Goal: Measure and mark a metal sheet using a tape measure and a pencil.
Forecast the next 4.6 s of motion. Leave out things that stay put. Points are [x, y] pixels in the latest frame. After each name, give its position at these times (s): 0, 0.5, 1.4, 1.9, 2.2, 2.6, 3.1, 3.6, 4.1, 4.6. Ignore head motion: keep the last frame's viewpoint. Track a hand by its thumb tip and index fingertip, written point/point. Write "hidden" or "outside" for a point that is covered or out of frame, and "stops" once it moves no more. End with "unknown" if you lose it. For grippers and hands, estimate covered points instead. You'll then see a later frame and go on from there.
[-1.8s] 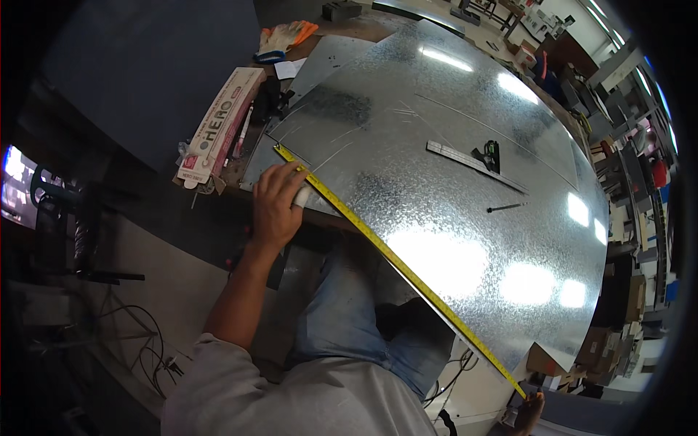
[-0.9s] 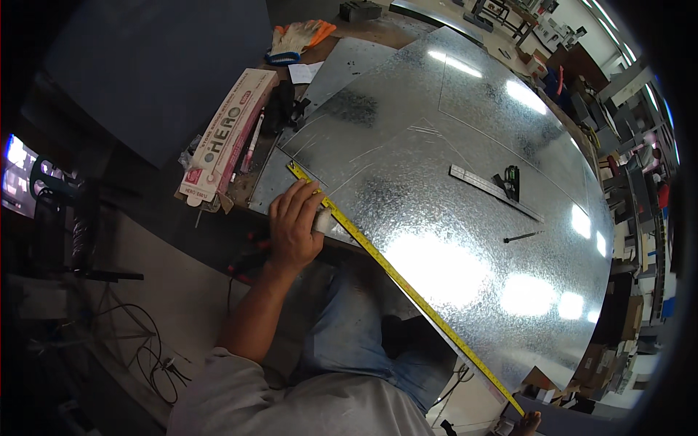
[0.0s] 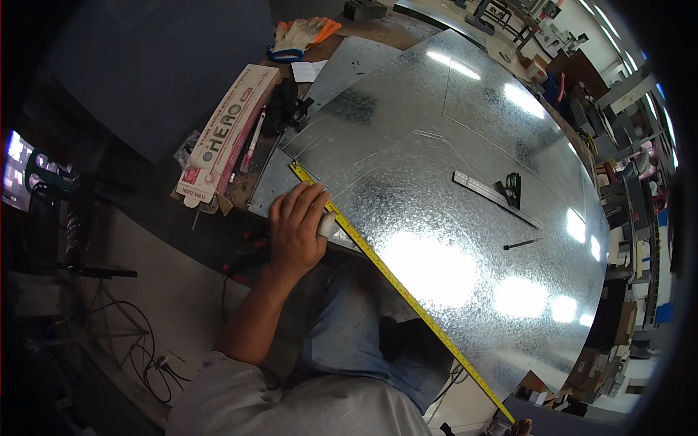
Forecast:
orange tape measure with yellow blade: [401, 290] [402, 288] [401, 283] [400, 284] [399, 284] [413, 322] [471, 376] [468, 382] stops
left hand: [318, 219]/[324, 191] [312, 226]/[326, 195] [327, 219]/[327, 198] [330, 219]/[327, 197] [330, 220]/[327, 198] [303, 207]/[317, 190] [293, 186]/[293, 171] [288, 169]/[282, 156] [278, 164]/[284, 151] [277, 164]/[288, 152]

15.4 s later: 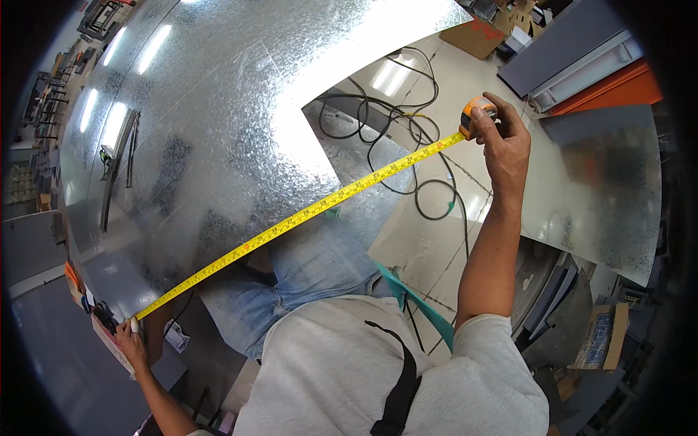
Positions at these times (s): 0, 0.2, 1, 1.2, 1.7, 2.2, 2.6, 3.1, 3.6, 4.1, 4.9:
orange tape measure with yellow blade: [318, 207] [319, 207] [318, 207] [319, 207] [314, 213] [304, 203] [282, 217] [282, 222] [269, 215] [278, 222] [299, 211]
right hand: [476, 108]/[483, 98] [476, 107]/[483, 98] [475, 108]/[483, 98] [475, 108]/[483, 98] [482, 114]/[476, 104] [455, 131]/[420, 120] [369, 143]/[356, 174] [381, 125]/[360, 137] [492, 101]/[472, 91] [475, 107]/[473, 101] [482, 114]/[467, 93]

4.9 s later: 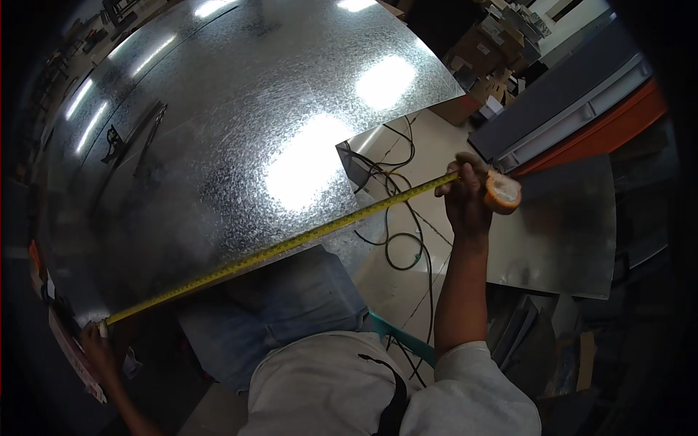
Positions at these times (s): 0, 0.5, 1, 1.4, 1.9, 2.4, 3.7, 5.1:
orange tape measure with yellow blade: [311, 235] [313, 232] [311, 248] [238, 273] [244, 270] [309, 249] [318, 242] [318, 241]
right hand: [469, 168]/[458, 152] [454, 171]/[457, 165] [451, 173]/[452, 170] [460, 171]/[459, 158] [457, 173]/[458, 159] [443, 178]/[443, 168] stops

